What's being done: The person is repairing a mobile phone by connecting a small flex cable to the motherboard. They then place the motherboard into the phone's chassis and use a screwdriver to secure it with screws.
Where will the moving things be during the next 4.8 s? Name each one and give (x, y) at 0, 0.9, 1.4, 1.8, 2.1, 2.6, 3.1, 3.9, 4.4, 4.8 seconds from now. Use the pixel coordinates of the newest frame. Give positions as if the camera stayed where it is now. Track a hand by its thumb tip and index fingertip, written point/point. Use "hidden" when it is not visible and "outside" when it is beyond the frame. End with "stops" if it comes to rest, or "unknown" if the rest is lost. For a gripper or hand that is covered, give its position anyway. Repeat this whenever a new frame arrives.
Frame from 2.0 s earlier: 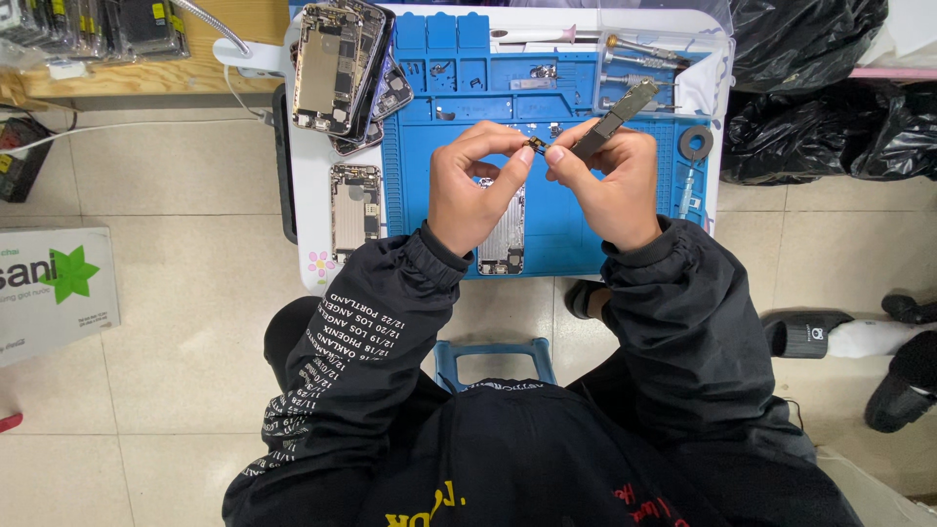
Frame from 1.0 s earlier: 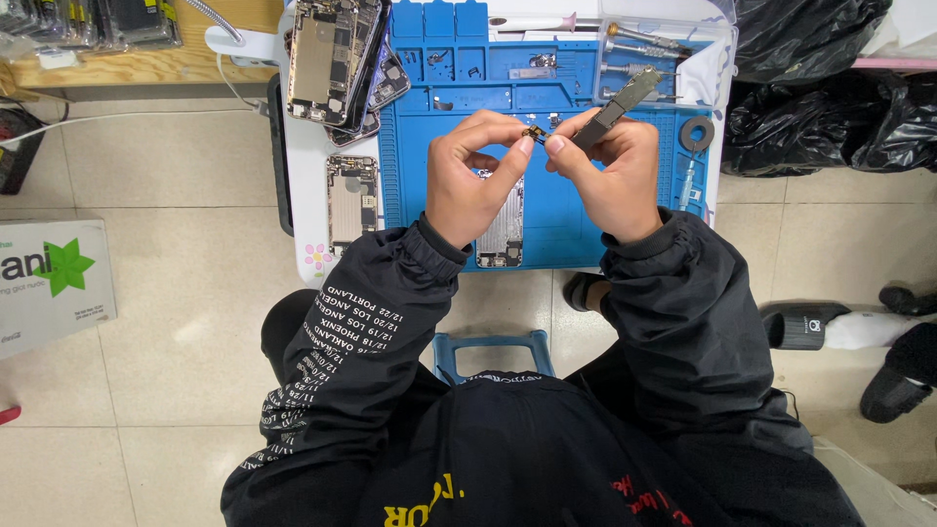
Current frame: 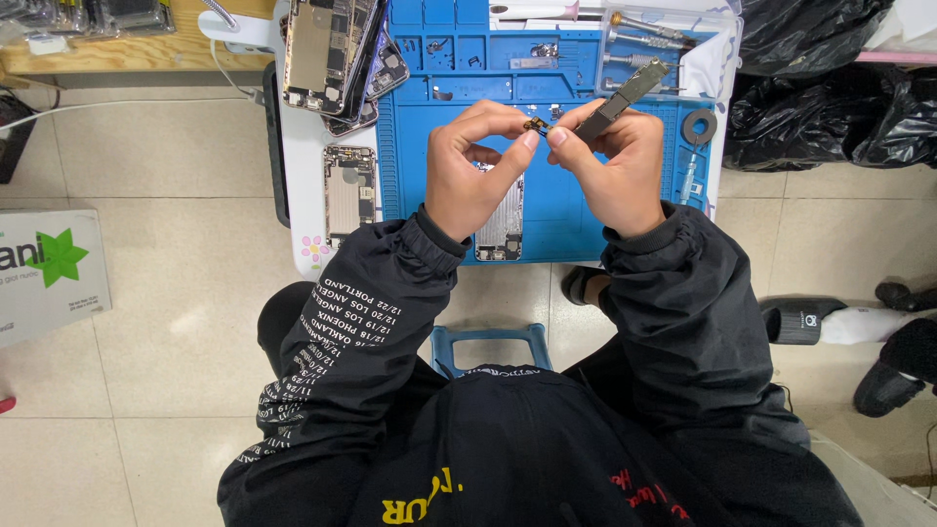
right hand: (551, 129)/(550, 141) (546, 133)/(546, 144) (551, 131)/(549, 139) (550, 132)/(548, 142) (549, 131)/(548, 139) (587, 111)/(565, 105) stops

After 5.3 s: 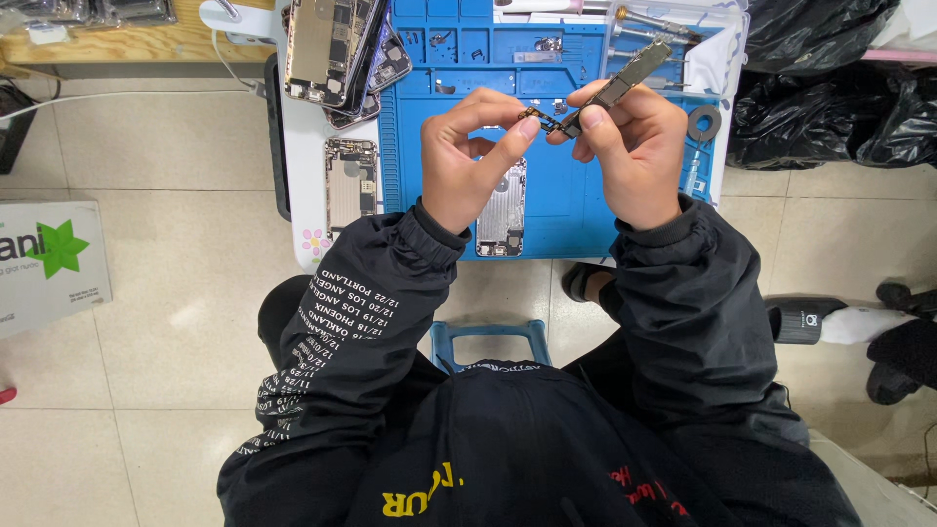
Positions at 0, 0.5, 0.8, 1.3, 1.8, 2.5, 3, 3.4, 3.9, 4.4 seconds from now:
phone motherboard: (612, 91) (609, 98) (606, 117) (600, 191) (559, 194) (558, 194) (557, 190) (547, 193) (530, 185) (514, 196)
small flex cable: (533, 111) (532, 118) (533, 142) (535, 202) hidden hidden hidden hidden hidden hidden
left hand: (531, 123)/(531, 128) (530, 129)/(530, 136) (529, 150)/(525, 160) (530, 213)/(529, 215) (509, 256)/(498, 224) (510, 253)/(507, 224) (513, 251)/(496, 237) (513, 253)/(511, 220) (509, 254)/(503, 235) (510, 258)/(501, 240)
right hand: (587, 108)/(572, 102) (584, 116)/(570, 109) (585, 129)/(570, 128) (619, 174)/(611, 187) (571, 203)/(577, 195) (555, 217)/(564, 210) (554, 208)/(563, 199) (543, 205)/(544, 204) (531, 188)/(534, 192) (516, 193)/(522, 160)

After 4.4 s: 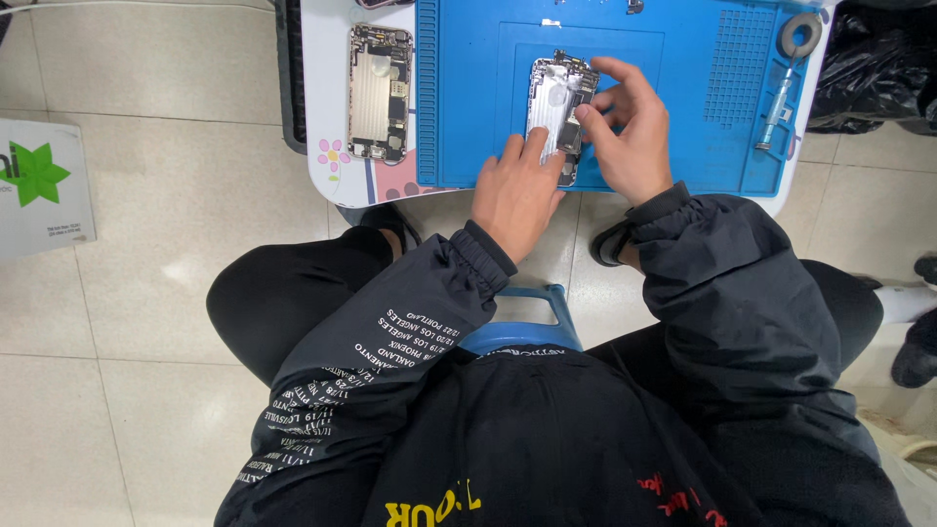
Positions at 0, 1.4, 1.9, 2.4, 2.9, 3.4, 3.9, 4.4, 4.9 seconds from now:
left hand: (558, 193)/(551, 167) (558, 195)/(550, 164) (557, 199)/(552, 163) (558, 201)/(551, 162) (557, 202)/(551, 163) (559, 195)/(551, 158) (579, 135)/(549, 73) (572, 140)/(547, 72) (570, 134)/(549, 72)
right hand: (580, 103)/(593, 61) (576, 99)/(578, 65) (576, 94)/(579, 66) (573, 93)/(580, 65) (573, 96)/(582, 67) (570, 102)/(576, 76) stops

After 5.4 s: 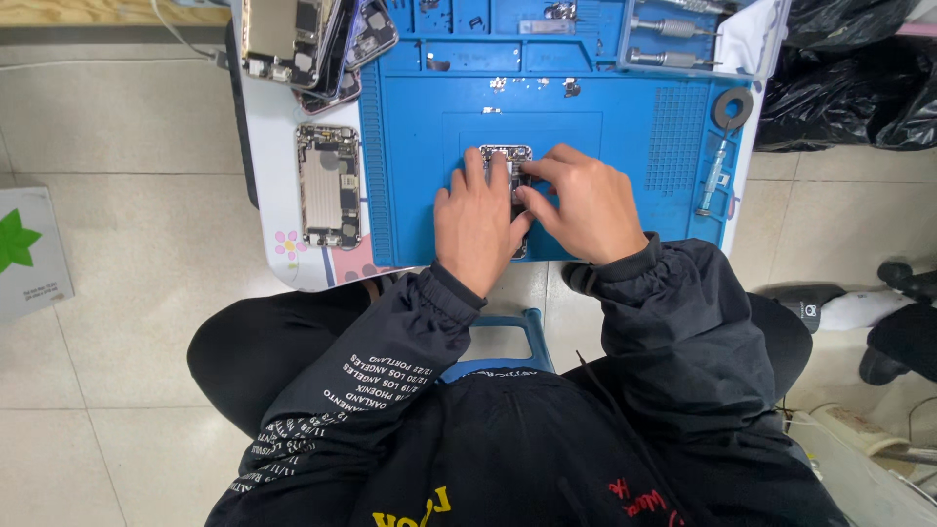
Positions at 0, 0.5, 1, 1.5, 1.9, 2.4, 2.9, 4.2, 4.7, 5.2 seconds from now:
left hand: (531, 215)/(495, 159) (517, 196)/(491, 161) (521, 197)/(488, 169) (511, 194)/(493, 165) (491, 204)/(483, 198) (428, 203)/(459, 209) (471, 192)/(487, 206) (478, 156)/(494, 161) stops
right hand: (526, 187)/(528, 169) (542, 169)/(537, 166) (584, 129)/(580, 136) (598, 227)/(595, 260) (648, 240)/(642, 296) (761, 184)/(723, 203) (850, 50)/(811, 51) unknown

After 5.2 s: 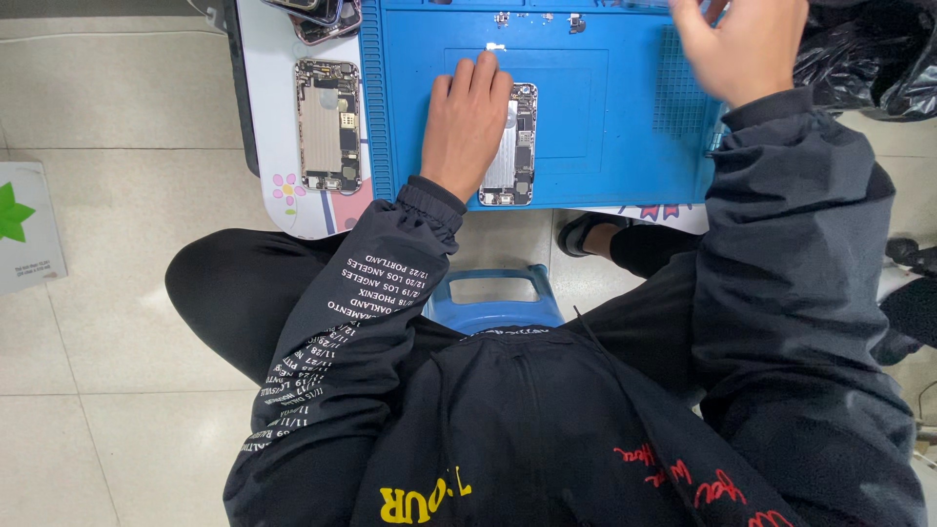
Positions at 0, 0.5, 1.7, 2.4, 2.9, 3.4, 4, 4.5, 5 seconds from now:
right hand: outside/(698, 14) (571, 18)/(575, 13) (559, 22)/(553, 5) (558, 24)/(556, 6) (558, 22)/(555, 5) (557, 27)/(550, 7) (558, 27)/(556, 10) (559, 25)/(562, 8) (552, 27)/(557, 20)

